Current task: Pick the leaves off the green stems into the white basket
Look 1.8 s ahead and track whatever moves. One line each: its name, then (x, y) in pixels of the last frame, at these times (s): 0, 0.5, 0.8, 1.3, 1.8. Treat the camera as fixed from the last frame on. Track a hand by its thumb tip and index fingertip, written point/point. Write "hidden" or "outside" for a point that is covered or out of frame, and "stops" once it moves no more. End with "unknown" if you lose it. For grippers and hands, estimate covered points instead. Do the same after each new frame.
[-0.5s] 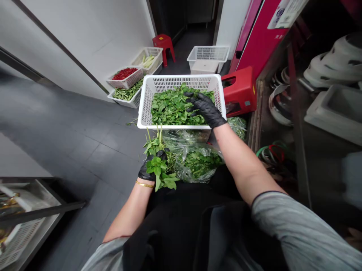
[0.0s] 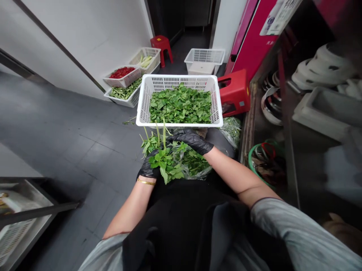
bunch of leafy green stems: (162, 157) (160, 161) (150, 154) (151, 155) (143, 156)
left hand: (161, 147)/(163, 148) (158, 152)/(161, 149) (152, 153)/(153, 146) (157, 148)/(160, 146) (152, 148)/(153, 148)
right hand: (172, 139)/(171, 139) (172, 143)/(173, 149) (179, 138)/(177, 145) (166, 159)/(169, 160) (165, 162)/(168, 163)

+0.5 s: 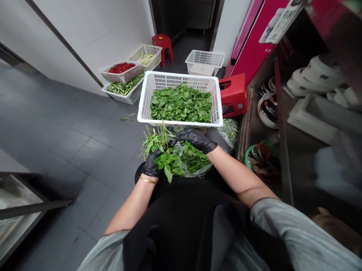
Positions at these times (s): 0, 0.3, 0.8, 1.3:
bunch of leafy green stems: (164, 156) (155, 148) (155, 149) (147, 150)
left hand: (162, 147)/(164, 145) (156, 147)/(156, 142) (163, 142)/(165, 141) (157, 143)/(157, 143)
right hand: (177, 138)/(178, 144) (186, 133)/(183, 140) (170, 154)/(172, 156) (169, 157)/(171, 158)

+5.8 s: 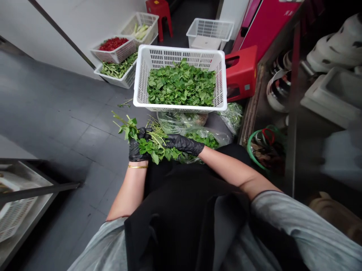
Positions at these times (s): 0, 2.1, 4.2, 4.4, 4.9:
bunch of leafy green stems: (146, 142) (140, 134) (132, 131) (136, 135) (146, 139)
left hand: (144, 127)/(143, 134) (142, 124)/(141, 128) (140, 133)/(136, 129) (143, 134)/(138, 129) (150, 132)/(148, 135)
right hand: (161, 145)/(163, 146) (166, 131)/(170, 136) (154, 120)/(153, 121) (150, 122)/(150, 122) (145, 130)/(150, 129)

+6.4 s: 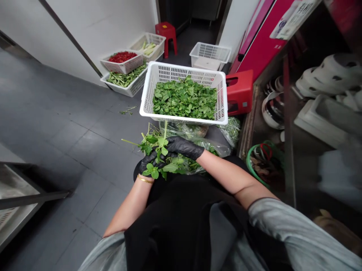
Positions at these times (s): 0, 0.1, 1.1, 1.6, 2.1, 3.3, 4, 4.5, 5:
bunch of leafy green stems: (155, 151) (155, 154) (166, 148) (161, 149) hidden (160, 151) (160, 154) stops
right hand: (162, 150)/(164, 150) (163, 142)/(167, 144) (169, 146)/(172, 150) (167, 152)/(174, 155) (185, 87)/(191, 80) (171, 130)/(173, 134) (174, 132)/(174, 134) (166, 162)/(166, 160) (163, 166)/(163, 164)

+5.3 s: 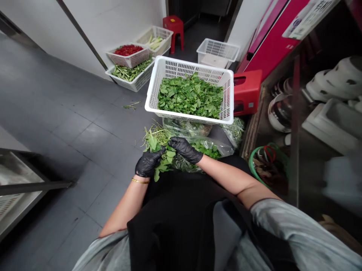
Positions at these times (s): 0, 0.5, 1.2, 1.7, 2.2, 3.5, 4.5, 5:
bunch of leafy green stems: (161, 153) (161, 155) (164, 149) (146, 143) (154, 137) (153, 140) (153, 145) (149, 140)
left hand: (165, 149)/(164, 146) (165, 150)/(163, 152) (166, 141)/(166, 144) (153, 138)/(151, 137) (160, 139)/(157, 132) (155, 149)/(153, 143) (160, 141)/(157, 148) (157, 139)/(154, 144)
right hand: (165, 144)/(170, 146) (175, 130)/(181, 135) (166, 150)/(168, 151) (185, 78)/(189, 76) (153, 134)/(158, 136) (173, 112)/(166, 125) (159, 131)/(158, 133) (175, 120)/(174, 123)

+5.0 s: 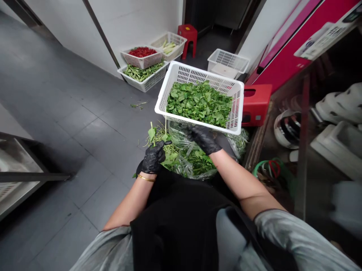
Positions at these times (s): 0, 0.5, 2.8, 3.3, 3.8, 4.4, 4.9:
bunch of leafy green stems: (158, 142) (159, 143) hidden (130, 149) (140, 143) (137, 138) (150, 153)
right hand: (186, 125)/(184, 128) (184, 127)/(185, 133) (178, 146)/(179, 146) (132, 147)/(136, 146) (147, 147)/(150, 149) (178, 97)/(184, 91) (160, 148)/(159, 144)

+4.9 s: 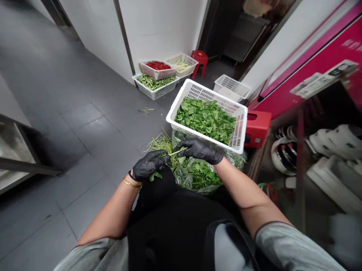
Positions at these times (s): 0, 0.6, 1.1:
bunch of leafy green stems: (165, 158) (175, 154) (188, 147)
left hand: (169, 159)/(169, 161) (168, 135)/(176, 134) unknown
right hand: (177, 154)/(173, 151) (186, 151)/(182, 151) (184, 146)/(184, 144)

